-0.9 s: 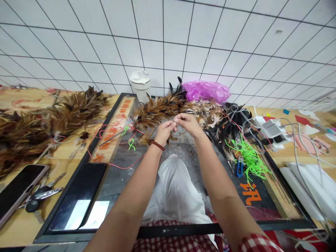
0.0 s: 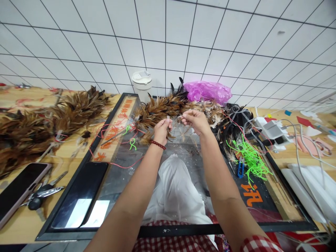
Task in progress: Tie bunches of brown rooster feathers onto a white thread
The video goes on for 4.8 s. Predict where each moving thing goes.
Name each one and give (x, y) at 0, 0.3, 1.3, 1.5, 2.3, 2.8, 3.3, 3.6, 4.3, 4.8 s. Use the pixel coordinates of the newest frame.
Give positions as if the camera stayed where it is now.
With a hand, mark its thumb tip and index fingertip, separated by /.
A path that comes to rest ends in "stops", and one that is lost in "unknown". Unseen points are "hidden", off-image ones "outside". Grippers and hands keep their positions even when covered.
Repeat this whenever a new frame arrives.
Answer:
single brown feather: hidden hidden (187, 127) (184, 123) (172, 124) hidden hidden hidden hidden hidden
left hand: (170, 118)/(172, 122) (170, 117)/(171, 122) (169, 118)/(171, 122) (170, 118)/(171, 122) (172, 119)/(171, 119) (175, 119)/(175, 125) (179, 121)/(179, 127) (173, 119)/(173, 124) (170, 118)/(172, 123) (170, 118)/(171, 123)
right hand: (182, 115)/(183, 115) (181, 129)/(182, 129) (189, 121)/(188, 115) (184, 125)/(183, 122) (172, 125)/(171, 123) (174, 120)/(172, 118) (176, 120)/(177, 122) (181, 119)/(180, 119) (188, 126)/(183, 124) (191, 126)/(186, 124)

